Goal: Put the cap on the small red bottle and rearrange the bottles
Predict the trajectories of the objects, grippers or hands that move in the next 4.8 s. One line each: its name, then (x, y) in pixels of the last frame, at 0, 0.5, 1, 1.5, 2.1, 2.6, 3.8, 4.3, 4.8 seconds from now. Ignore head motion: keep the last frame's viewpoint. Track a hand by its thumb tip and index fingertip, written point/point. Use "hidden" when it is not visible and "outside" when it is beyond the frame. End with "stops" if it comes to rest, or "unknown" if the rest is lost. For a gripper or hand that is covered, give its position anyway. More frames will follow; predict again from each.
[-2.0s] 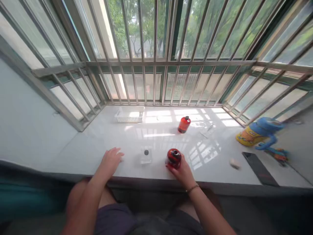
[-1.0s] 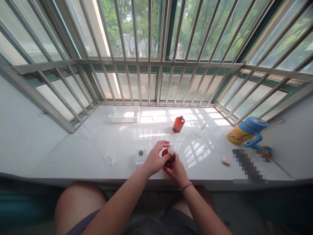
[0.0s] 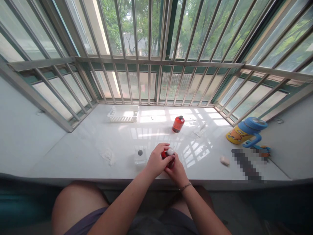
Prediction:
black bottle cap: (140, 153) (140, 153) (140, 153) hidden hidden hidden hidden (141, 148) (173, 150)
white pump top with tube: (170, 151) (127, 142) (116, 156) (123, 152) (125, 153) (122, 156) (123, 157) (122, 153) (136, 147)
left hand: (173, 157)/(171, 149) (132, 144)/(129, 138) (113, 153)/(116, 152) (121, 151)/(123, 148) (124, 152)/(126, 150) (119, 154)/(121, 152) (121, 154)/(121, 153) (124, 152)/(124, 149) (138, 149)/(133, 146)
right hand: (163, 165)/(169, 151) (162, 165)/(170, 150) (146, 162)/(145, 158) unknown

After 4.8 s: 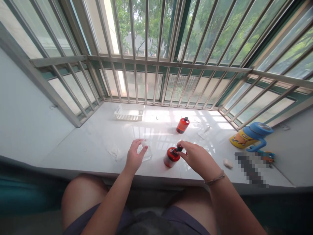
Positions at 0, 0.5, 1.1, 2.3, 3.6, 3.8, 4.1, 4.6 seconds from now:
black bottle cap: (179, 149) (175, 151) (174, 151) stops
left hand: (145, 146)/(141, 143) (156, 158)/(146, 143) (180, 162)/(170, 139) (178, 162)/(171, 139) (146, 153)/(139, 146) (152, 152)/(142, 144) (155, 152)/(149, 147) (154, 152)/(146, 145)
right hand: (180, 152)/(178, 149) (178, 153)/(174, 152) (176, 150)/(179, 150) (176, 153)/(175, 142) (173, 155)/(175, 152) stops

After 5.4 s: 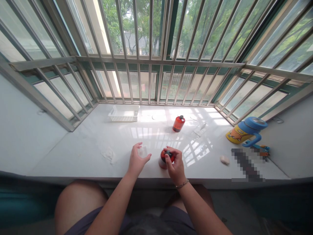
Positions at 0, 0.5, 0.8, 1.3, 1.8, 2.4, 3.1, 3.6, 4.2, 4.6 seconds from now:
large red bottle: (166, 159) (166, 159) (166, 159) (166, 159) (166, 159) (166, 159) (203, 144) (213, 135) (204, 126) (187, 118)
small red bottle: (179, 123) (179, 123) (179, 123) (179, 123) (179, 123) (179, 123) (179, 123) (179, 123) (176, 118) (146, 120)
black bottle cap: (168, 153) (168, 154) (168, 154) (168, 154) (168, 154) (168, 153) (211, 138) (212, 129) (212, 120) (192, 112)
clear square bottle: (142, 154) (143, 154) (143, 154) (143, 154) (143, 154) (144, 153) (174, 140) (183, 141) stops
white pump top with tube: (142, 150) (143, 151) (142, 151) (143, 151) (143, 151) (144, 150) (174, 137) (179, 137) (185, 137) (185, 137)
left hand: (149, 154)/(143, 147) (149, 155)/(144, 150) (149, 155)/(144, 150) (149, 155)/(142, 147) (149, 155)/(143, 148) (150, 154)/(146, 154) (183, 143)/(178, 139) (187, 132)/(178, 123) (180, 121)/(178, 111) (150, 118)/(146, 110)
right hand: (167, 156)/(170, 152) (167, 156)/(170, 152) (167, 156)/(170, 152) (167, 156)/(170, 152) (168, 156)/(170, 152) (167, 156)/(170, 152) (207, 138)/(210, 137) (219, 129)/(220, 128) (211, 120)/(211, 119) (191, 114)/(190, 113)

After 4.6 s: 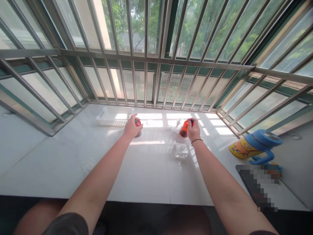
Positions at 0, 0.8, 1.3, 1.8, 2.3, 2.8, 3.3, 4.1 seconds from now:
large red bottle: (185, 129) (206, 146) (209, 146) stops
small red bottle: (138, 127) (129, 134) (122, 143) (114, 137) stops
black bottle cap: (191, 121) (206, 132) (217, 140) stops
clear bottle with white top: (176, 127) (176, 127) (163, 125) (147, 141) (144, 142) stops
crumpled white tissue: (89, 169) (89, 169) (89, 169) (91, 172) (93, 175) (91, 177) (90, 177) (91, 183)
left hand: (142, 125)/(138, 115) (131, 133)/(128, 123) (123, 143)/(119, 132) (119, 135)/(108, 121) (84, 177)/(93, 171) (83, 176)/(94, 169) (82, 173)/(90, 167) (72, 174)/(73, 173)
right hand: (190, 122)/(189, 121) (212, 137)/(210, 136) (165, 122)/(168, 116) (146, 141)/(141, 133) (133, 198)/(129, 188) (86, 198)/(88, 182) (85, 198)/(90, 188) (84, 197)/(91, 179)

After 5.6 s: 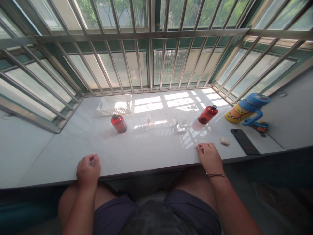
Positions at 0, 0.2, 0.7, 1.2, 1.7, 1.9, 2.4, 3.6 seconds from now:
crumpled white tissue: (200, 149) (202, 151) (200, 153) (186, 143) (126, 153) (122, 162) (210, 158) hidden
left hand: (96, 156)/(95, 157) (96, 156)/(95, 157) (96, 156)/(95, 157) (96, 157)/(96, 158) (94, 158)/(95, 161) (94, 158)/(95, 161) (95, 157)/(96, 159) (90, 160)/(92, 159)
right hand: (199, 147)/(199, 146) (203, 149)/(200, 149) (202, 148)/(199, 146) (186, 142)/(183, 142) (129, 158)/(129, 159) (128, 167)/(128, 167) (212, 155)/(208, 153) (130, 163)/(128, 163)

